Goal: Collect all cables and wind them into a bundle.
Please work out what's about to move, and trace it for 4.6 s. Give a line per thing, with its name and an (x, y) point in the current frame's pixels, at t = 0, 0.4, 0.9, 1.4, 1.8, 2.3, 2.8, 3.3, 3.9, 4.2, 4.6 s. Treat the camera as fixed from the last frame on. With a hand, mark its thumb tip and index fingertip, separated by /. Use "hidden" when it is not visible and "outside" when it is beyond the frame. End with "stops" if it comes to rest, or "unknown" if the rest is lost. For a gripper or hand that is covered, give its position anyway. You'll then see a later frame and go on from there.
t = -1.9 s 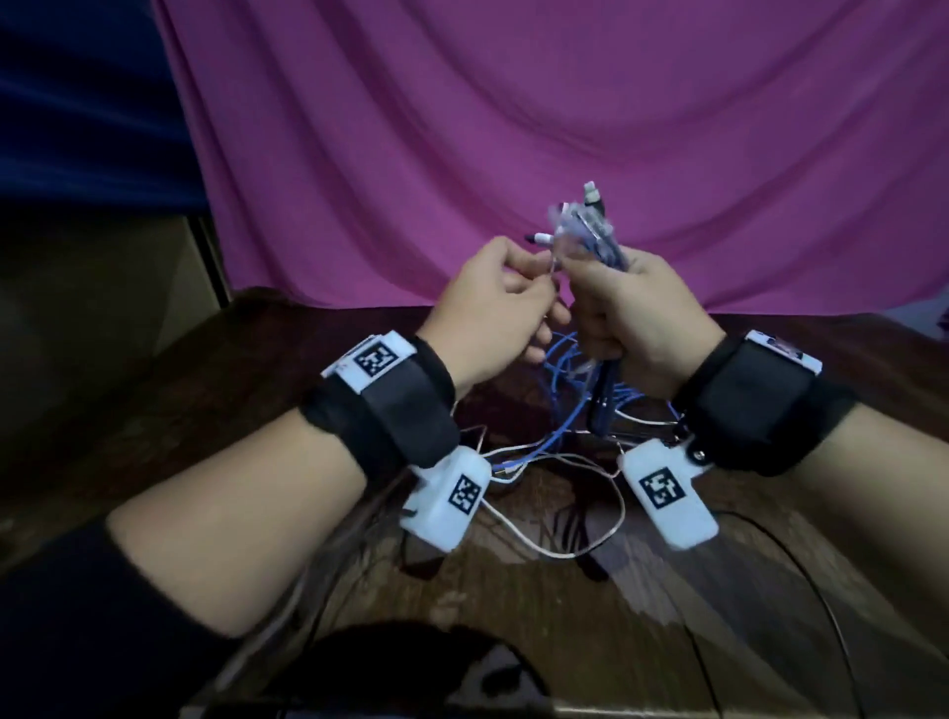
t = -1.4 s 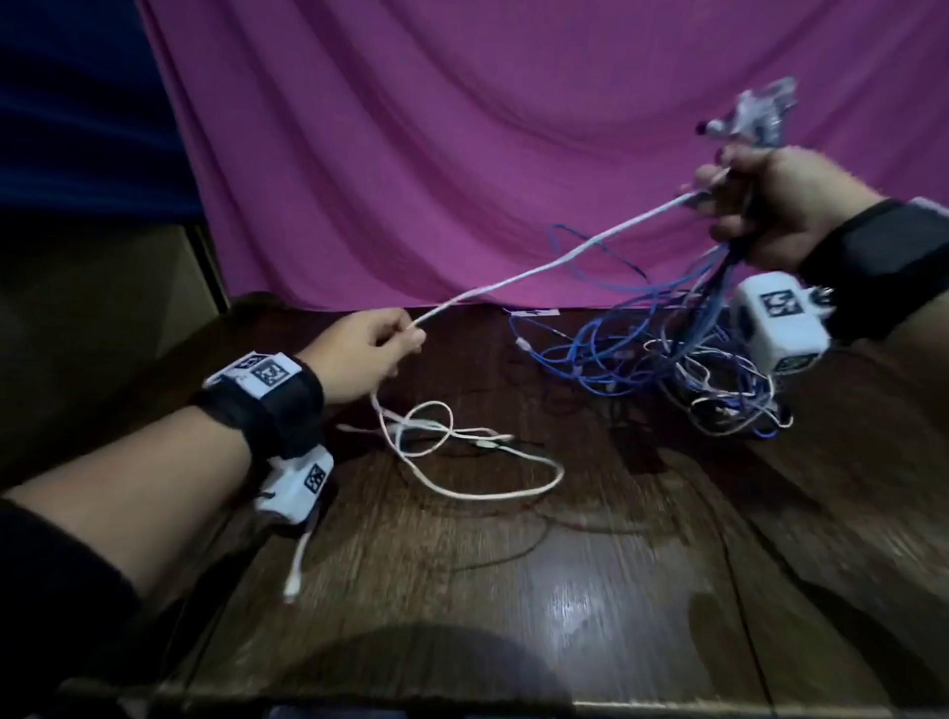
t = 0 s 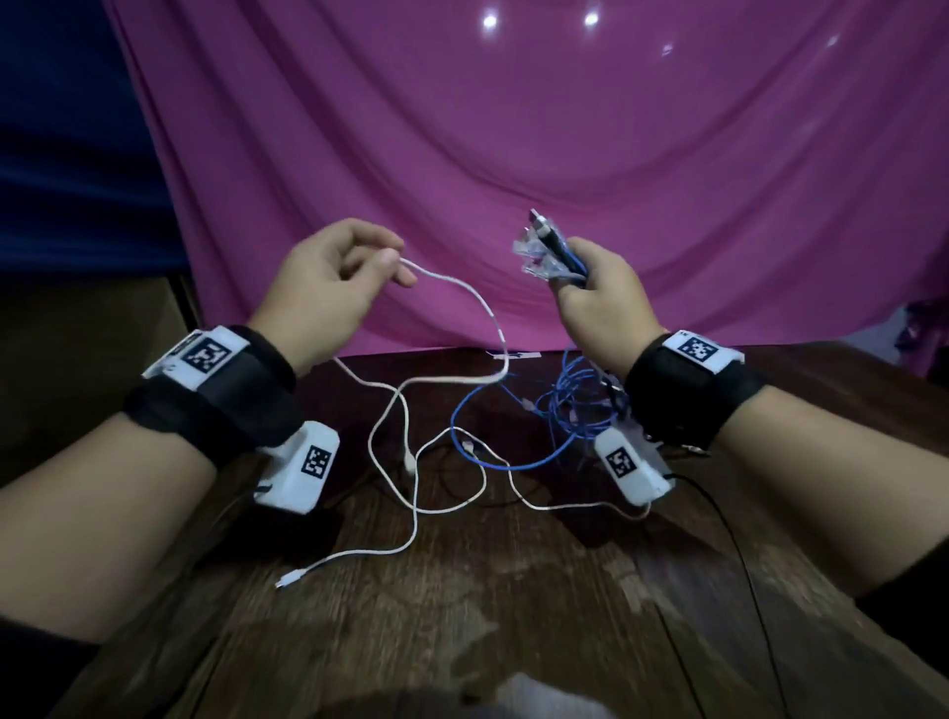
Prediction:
bundle of blue, white and black cables: (581, 363) (560, 386) (615, 376) (675, 383) (656, 403) (643, 371) (596, 361) (595, 370) (565, 379) (558, 377) (563, 384)
white USB cable: (482, 348) (473, 402) (465, 348) (460, 362) (426, 366) (426, 404) (484, 427) hidden hidden hidden hidden
left hand: (389, 251)/(395, 247) (414, 296)/(408, 310) (381, 492)/(414, 477) (308, 412)/(305, 432) (218, 342)/(216, 327) (366, 319)/(356, 300) (493, 359)/(495, 333) (503, 374)/(491, 356) (481, 345)/(505, 346) (478, 343)/(502, 339) (462, 345)/(490, 343)
right hand: (555, 274)/(557, 288) (521, 321)/(512, 333) (590, 280)/(582, 297) (693, 279)/(698, 283) (653, 378)/(650, 372) (653, 258)/(635, 264) (494, 330)/(494, 316) (500, 359)/(490, 339) (470, 381)/(464, 370) (466, 387)/(458, 372) (454, 379)/(460, 379)

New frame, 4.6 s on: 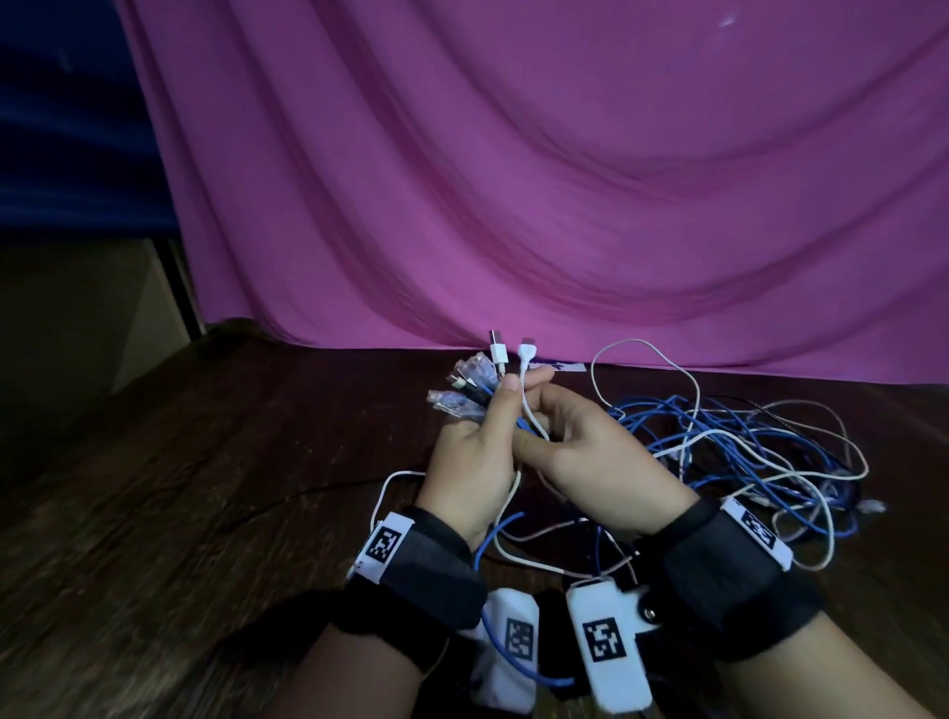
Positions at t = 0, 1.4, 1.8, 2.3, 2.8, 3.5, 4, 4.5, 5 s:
bundle of blue, white and black cables: (652, 452) (572, 427) (587, 402) (570, 306) (634, 101) (540, 280) (515, 318) (548, 332) (491, 336)
left hand: (509, 378)/(548, 376) (511, 374)/(501, 440) (569, 411)/(583, 473) (420, 221)/(434, 310) (256, 119)/(310, 210) (316, 193)/(337, 256) (267, 218)/(286, 269) (374, 245)/(385, 296) (330, 225)/(340, 278)
right hand: (497, 427)/(502, 424) (566, 468)/(589, 444) (609, 404)/(593, 391) (583, 394)/(609, 390) (771, 142)/(802, 167) (612, 396)/(593, 316) (833, 138)/(783, 185) outside/(846, 48) (550, 431)/(573, 317)

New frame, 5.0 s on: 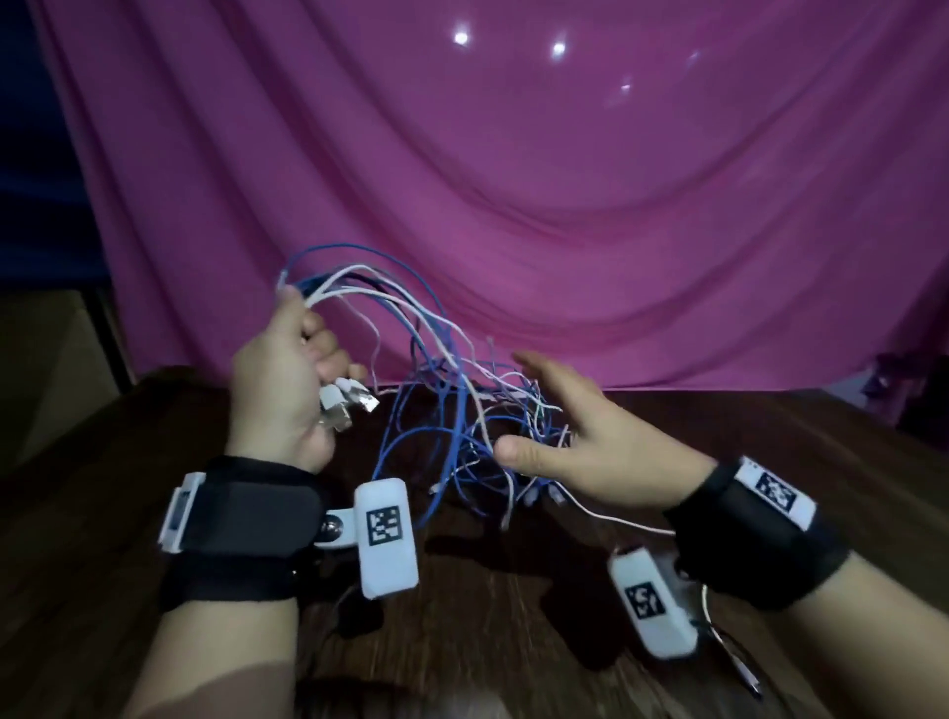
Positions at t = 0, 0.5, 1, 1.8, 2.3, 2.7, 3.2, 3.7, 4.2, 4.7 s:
bundle of blue, white and black cables: (445, 371) (470, 364) (416, 415) (528, 428) (521, 417) (503, 404) (479, 420) (472, 411) (469, 418) (451, 374)
left hand: (295, 280)/(308, 327) (391, 266)/(382, 330) (181, 260)/(218, 288) (515, 375)/(532, 457) (495, 412)/(495, 437) (421, 341)/(420, 376) (377, 352)/(377, 384) (383, 360)/(384, 404) (460, 390)/(428, 436) (436, 314)/(430, 344)
right hand: (501, 447)/(513, 350) (452, 322)/(464, 317) (423, 457)/(441, 441) (504, 452)/(541, 404) (532, 429)/(522, 407) (529, 415)/(546, 412) (601, 359)/(609, 368) (586, 364)/(594, 374) (458, 442)/(432, 374) (491, 346)/(493, 333)

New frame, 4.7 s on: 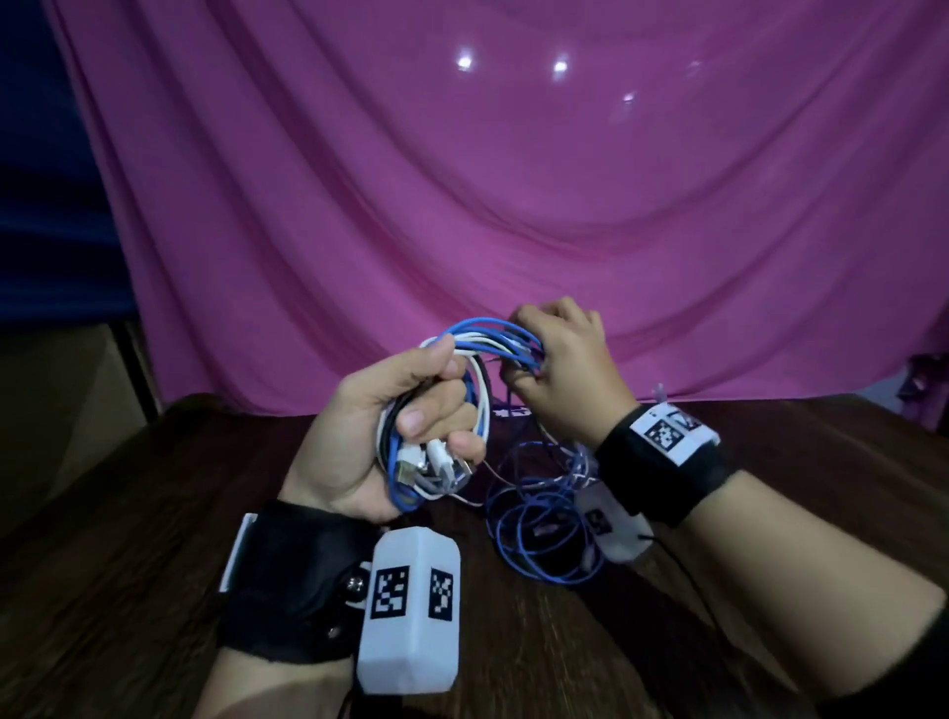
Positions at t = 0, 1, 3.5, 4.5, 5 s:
bundle of blue, white and black cables: (474, 400) (390, 461) (485, 450) (467, 407) (439, 419)
left hand: (460, 343)/(454, 373) (314, 339)/(353, 333) (505, 395)/(523, 440) (416, 389)/(452, 449) (390, 384)/(402, 414)
right hand: (513, 369)/(514, 356) (490, 599)/(497, 596) (450, 371)/(449, 325) (466, 385)/(527, 425) (483, 447)/(488, 404)

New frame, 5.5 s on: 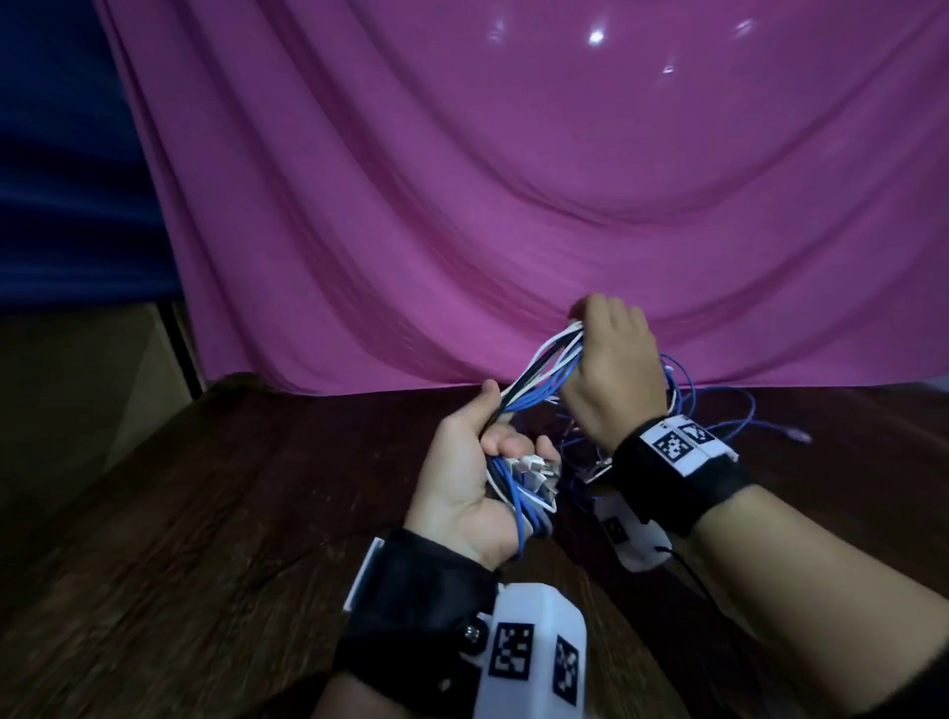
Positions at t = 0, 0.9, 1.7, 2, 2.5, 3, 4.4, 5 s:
bundle of blue, white and black cables: (531, 415) (550, 398) (579, 455) (508, 420) (516, 405) (527, 391) (501, 479) (533, 445)
left hand: (504, 381)/(504, 421) (535, 437)/(522, 470) (553, 381)/(574, 430) (532, 405)/(526, 453) (516, 391)/(507, 437) (494, 387)/(526, 440) (521, 420)/(510, 446) (574, 470)/(548, 483)
right hand: (581, 364)/(576, 335) (606, 379)/(630, 378) (533, 407)/(531, 343) (528, 403)/(520, 395) (541, 434)/(534, 422) (587, 346)/(619, 375) (510, 498)/(509, 446) (536, 434)/(542, 394)

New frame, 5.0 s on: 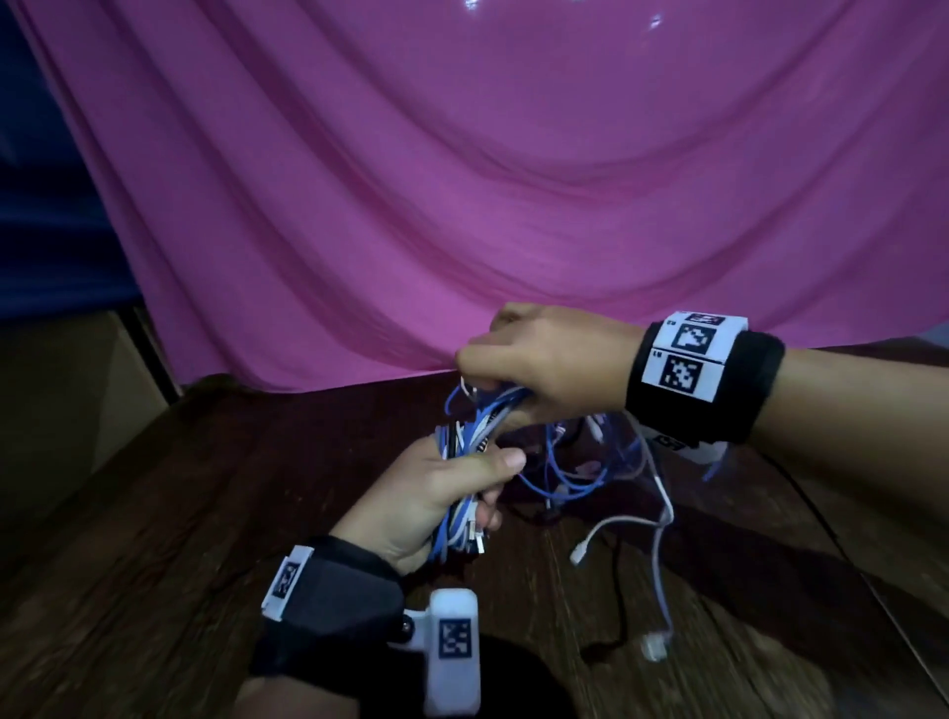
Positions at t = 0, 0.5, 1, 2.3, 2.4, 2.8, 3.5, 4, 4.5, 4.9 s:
bundle of blue, white and black cables: (482, 437) (449, 394) (434, 387) (435, 417) (450, 423) (470, 418) (464, 459) (466, 459) (395, 422) (352, 450)
left hand: (523, 462)/(499, 476) (410, 406)/(404, 418) (426, 400)/(423, 425) (458, 422)/(453, 425) (477, 442)/(448, 389) (475, 399)/(483, 431) (452, 373)/(459, 402) (493, 434)/(518, 456) (335, 358)/(356, 329) (336, 369)/(307, 343)
right hand: (486, 425)/(490, 383) (543, 374)/(556, 372) (558, 287)/(559, 245) (477, 384)/(541, 403) (486, 395)/(553, 415) (489, 378)/(508, 382) (444, 325)/(462, 318) (474, 430)/(509, 428) (426, 481)/(469, 502) (445, 546)/(455, 527)

